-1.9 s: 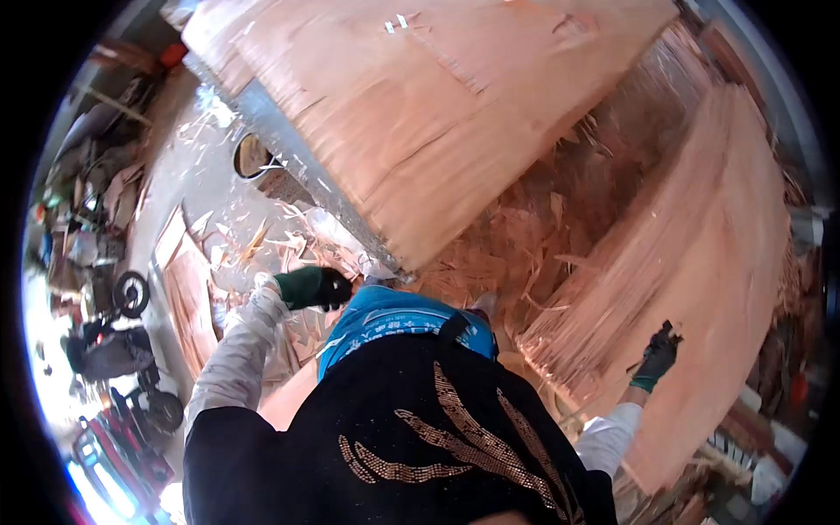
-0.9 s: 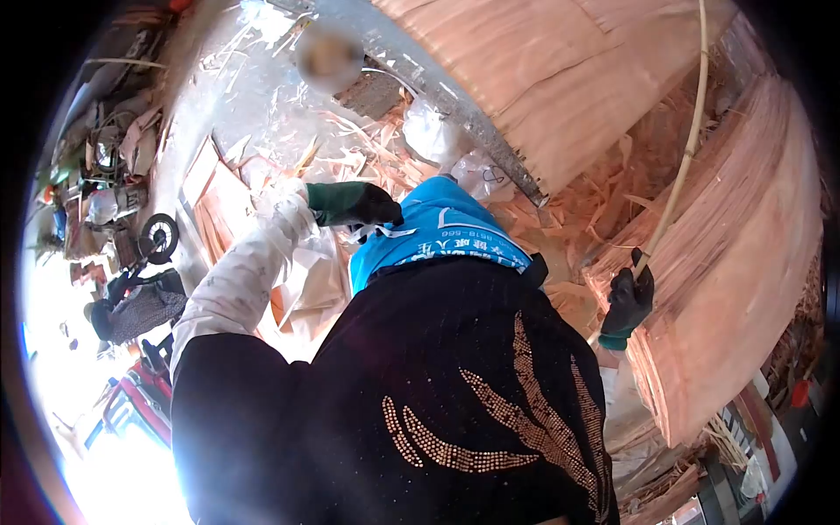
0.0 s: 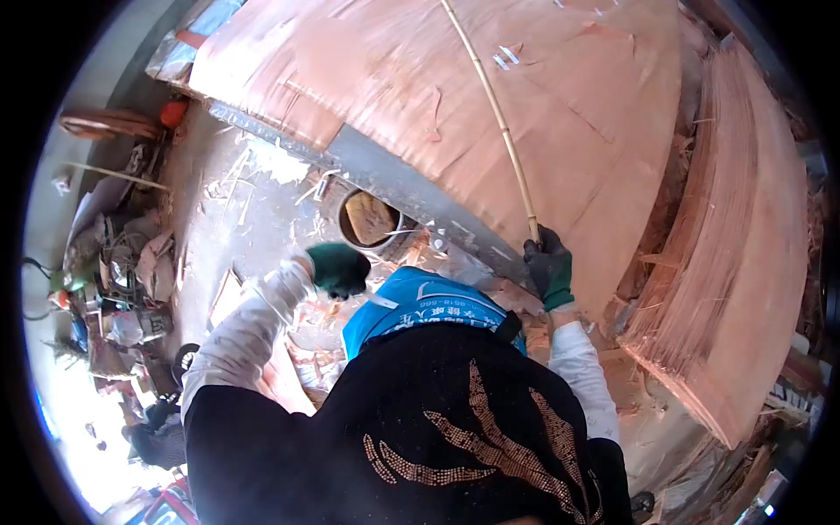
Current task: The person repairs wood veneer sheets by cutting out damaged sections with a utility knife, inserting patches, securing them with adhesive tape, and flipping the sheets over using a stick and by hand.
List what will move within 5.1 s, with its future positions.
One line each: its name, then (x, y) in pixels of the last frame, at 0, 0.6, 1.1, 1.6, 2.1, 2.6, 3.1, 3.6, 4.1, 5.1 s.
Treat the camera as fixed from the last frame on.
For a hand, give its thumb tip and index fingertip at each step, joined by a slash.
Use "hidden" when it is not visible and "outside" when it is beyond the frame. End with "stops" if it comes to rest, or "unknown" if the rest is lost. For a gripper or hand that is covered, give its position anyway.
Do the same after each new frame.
long bamboo stick: (500, 118) (494, 133) (497, 141) (497, 141) (497, 141) (497, 141) (497, 141) (505, 166) (475, 105) (352, 47)
black utility knife: (539, 236) (535, 250) (587, 219) (587, 215) (591, 268) (595, 267) hidden hidden hidden hidden
short white tape piece: (383, 302) (582, 198) (589, 203) (584, 201) (573, 199) (583, 203) (592, 207) stops
long white tape strip: hidden hidden hidden hidden (563, 190) (608, 180) (591, 261) (566, 364) (556, 371) (378, 253)
narrow veneer strip: hidden (599, 86) (599, 86) (599, 86) (599, 86) (599, 86) (599, 86) (599, 86) (622, 70) (248, 73)
left hand: (358, 288)/(351, 291) (566, 187)/(566, 193) (586, 195)/(583, 197) (579, 191)/(571, 194) (578, 181)/(568, 197) (604, 174)/(600, 178) (586, 243)/(598, 220) (593, 125)/(568, 89) (589, 98)/(579, 91) (224, 96)/(215, 102)
right hand: (529, 243)/(534, 227) (533, 258)/(541, 245) (591, 221)/(604, 205) (588, 218)/(602, 203) (569, 216)/(587, 203) (571, 217)/(585, 210) (571, 238)/(579, 225) (550, 345)/(552, 329) (553, 365)/(552, 355) (357, 211)/(363, 204)

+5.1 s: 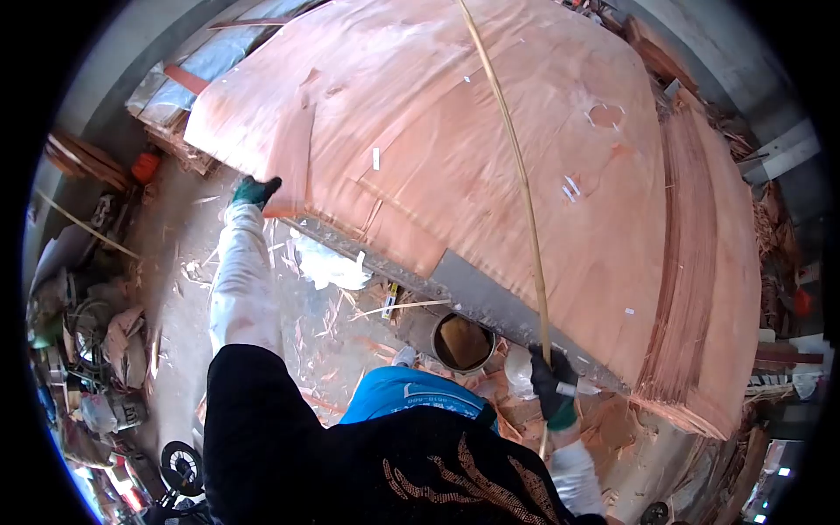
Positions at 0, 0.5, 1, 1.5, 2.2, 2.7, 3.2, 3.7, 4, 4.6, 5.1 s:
long bamboo stick: (528, 197) (378, 305) (355, 286) (509, 223) (530, 432) (655, 475) (720, 486) (764, 447) (762, 445) (742, 449) (735, 446)
black utility knife: hidden hidden hidden hidden hidden (665, 439) (732, 454) (760, 428) (762, 425) (747, 430) hidden
large patched veneer sheet: (525, 144) (525, 144) (561, 161) (644, 160) (623, 165) (713, 274) (759, 355) (777, 341) (777, 350) (771, 366) (754, 358)
short white tape piece: (630, 311) (630, 311) (630, 311) (630, 311) (650, 331) hidden hidden hidden hidden hidden hidden
long white tape strip: (567, 390) (489, 392) (498, 404) (531, 399) hidden hidden hidden hidden hidden (753, 429) (743, 426)
left hand: (280, 179)/(258, 182) (404, 136)/(389, 100) (397, 166)/(387, 162) (530, 35)/(532, 37) (400, 207)/(403, 194) (591, 335)/(578, 330) (679, 390)/(679, 379) (734, 364)/(728, 366) (732, 372)/(737, 361) (738, 382)/(734, 381) (714, 382)/(714, 382)
right hand: (535, 358)/(534, 351) (452, 378)/(458, 370) (464, 388)/(469, 383) (516, 373)/(519, 373) (569, 358)/(558, 356) (697, 402)/(684, 393) (755, 427)/(749, 423) (777, 410)/(773, 403) (776, 409)/(773, 404) (754, 419)/(753, 419) (742, 415)/(741, 415)

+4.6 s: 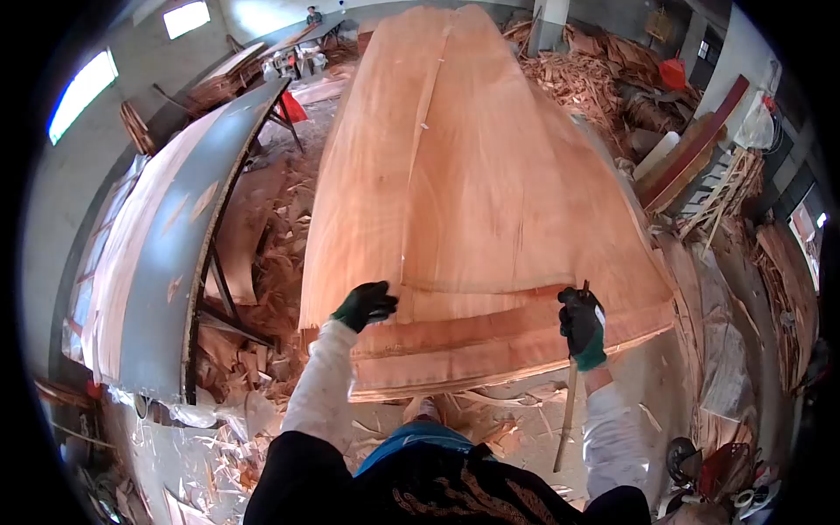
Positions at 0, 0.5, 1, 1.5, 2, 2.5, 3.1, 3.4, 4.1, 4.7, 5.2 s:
long bamboo stick: (570, 400) (572, 401) (590, 373) (598, 379) hidden hidden hidden hidden (570, 337) (595, 398) hidden
black utility knife: (572, 336) hidden hidden hidden hidden hidden hidden hidden hidden (599, 318) hidden
large patched veneer sheet: (453, 171) (426, 205) (434, 214) (459, 183) (452, 184) (431, 247) (466, 254) (504, 234) (493, 188) (516, 186) (530, 192)
long white tape strip: (600, 315) (594, 320) (602, 319) (609, 319) (602, 316) (612, 318) (603, 322) (599, 327) (589, 381) (618, 318) (632, 326)
left hand: (383, 286)/(390, 289) (313, 331)/(321, 330) (290, 290)/(289, 289) (317, 337)/(312, 334) (322, 340)/(327, 344) (325, 342)/(333, 351) (318, 348)/(329, 360) (328, 368)/(322, 369) (431, 353)/(418, 323) (424, 356)/(412, 324) (430, 360)/(415, 322)
right hand: (569, 294)/(569, 297) (570, 302)/(564, 304) (580, 316)/(575, 315) (588, 312)/(590, 293) (582, 311)/(586, 292) (590, 314)/(594, 302) (583, 321)/(590, 309) (585, 319)/(589, 310) (571, 362)/(573, 367) (598, 302)/(598, 314) (616, 315)/(616, 323)

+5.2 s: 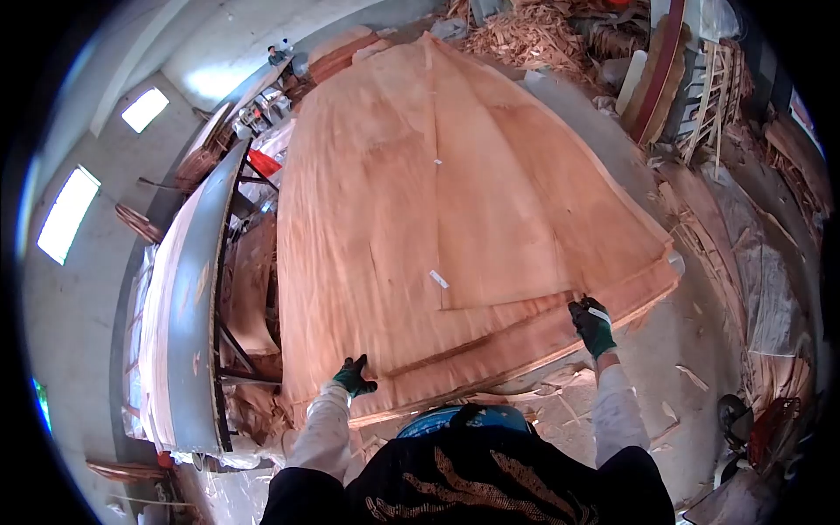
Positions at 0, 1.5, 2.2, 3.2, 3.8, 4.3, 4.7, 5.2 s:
long bamboo stick: hidden (639, 285) (435, 213) (422, 230) stops
black utility knife: hidden hidden (489, 327) (499, 288) (462, 218) (464, 233) (493, 293) (482, 230)
large patched veneer sheet: (427, 197) (456, 220) stops
long white tape strip: (598, 314) (678, 392) (511, 321) (519, 296) (480, 225) (481, 247) (518, 292) (498, 243)
small veneer patch: hidden (459, 191) (459, 191) (442, 209) (442, 237) (448, 252) (437, 232) (461, 230)
left hand: (376, 390)/(362, 356) (372, 390)/(362, 355) (364, 372)/(361, 355) (437, 206)/(444, 211) (431, 227)/(438, 233) (452, 236)/(456, 237) (434, 221)/(439, 230) (456, 221)/(463, 225)
right hand: (573, 305)/(576, 315) (658, 375)/(661, 378) (486, 320)/(486, 318) (500, 285)/(498, 274) (454, 228)/(454, 232) (452, 244)/(455, 247) (490, 302)/(487, 304) (468, 235)/(471, 236)

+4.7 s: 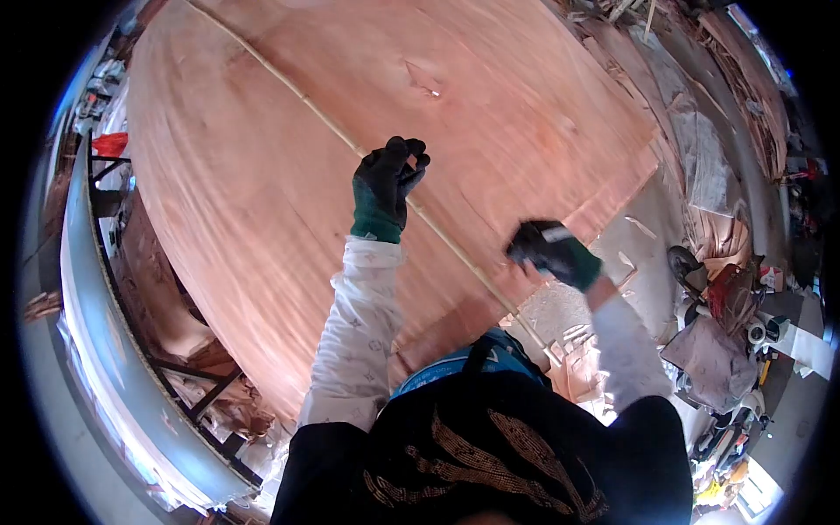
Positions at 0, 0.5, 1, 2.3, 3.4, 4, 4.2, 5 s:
long bamboo stick: (348, 142) (348, 142) (348, 142) (382, 179) (254, 224) (154, 144) (150, 136) hidden
black utility knife: (520, 236) (482, 143) (459, 89) hidden hidden hidden hidden hidden
long white tape strip: (556, 234) (513, 162) (482, 98) (548, 330) (405, 332) (255, 247) (209, 215) (88, 254)
small veneer patch: (412, 160) (446, 147) (435, 94) hidden hidden hidden hidden hidden
small jagged veneer scrap: hidden hidden hidden hidden (164, 452) (143, 376) hidden hidden
slender leaf-shaped veneer offcut: hidden hidden hidden hidden (113, 363) (113, 363) (113, 363) (102, 316)
left hand: (398, 141)/(408, 153) (426, 130)/(437, 133) (392, 114)/(389, 93) (338, 260)/(330, 235) (208, 471)/(202, 469) (157, 367)/(150, 369) (123, 345)/(119, 345) (104, 307)/(98, 310)
right hand: (523, 253)/(512, 250) (464, 156)/(461, 152) (447, 112)/(449, 114) (520, 336)/(522, 322) (388, 332)/(401, 333) (306, 291)/(311, 300) (207, 214)/(211, 218) (112, 230)/(116, 228)

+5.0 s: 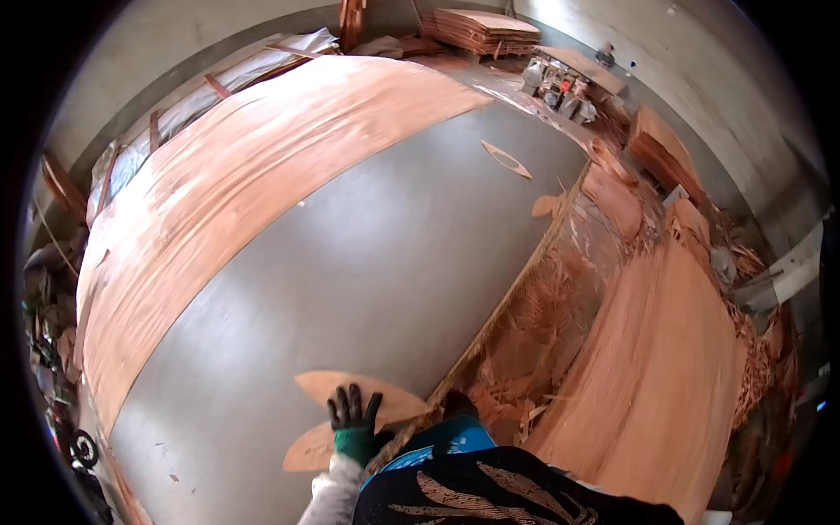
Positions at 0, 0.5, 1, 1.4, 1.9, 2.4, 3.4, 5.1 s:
black utility knife: hidden (428, 196) (332, 165) (325, 170) (319, 150) (348, 166) (378, 148) hidden
long white tape strip: (513, 428) (451, 191) (344, 161) (339, 161) (329, 137) (367, 159) (390, 127) hidden
wide leaf-shaped veneer offcut: (315, 448) (435, 514) hidden hidden hidden hidden hidden hidden
large wrinkled veneer sheet: (249, 157) (249, 157) (249, 157) (300, 156) (293, 144) (311, 130) (329, 113) (303, 315)
left hand: (392, 433)/(378, 396) (453, 506)/(429, 506) (404, 460)/(388, 466) (449, 470)/(444, 471) (347, 258)/(346, 263) (234, 216)/(236, 215) (204, 190)/(212, 191) (390, 425)/(392, 421)
right hand: (523, 442)/(521, 444) (432, 206)/(428, 199) (345, 173)/(330, 166) (335, 173)/(327, 171) (329, 154)/(325, 152) (346, 166)/(341, 170) (374, 122)/(371, 117) (540, 260)/(537, 249)

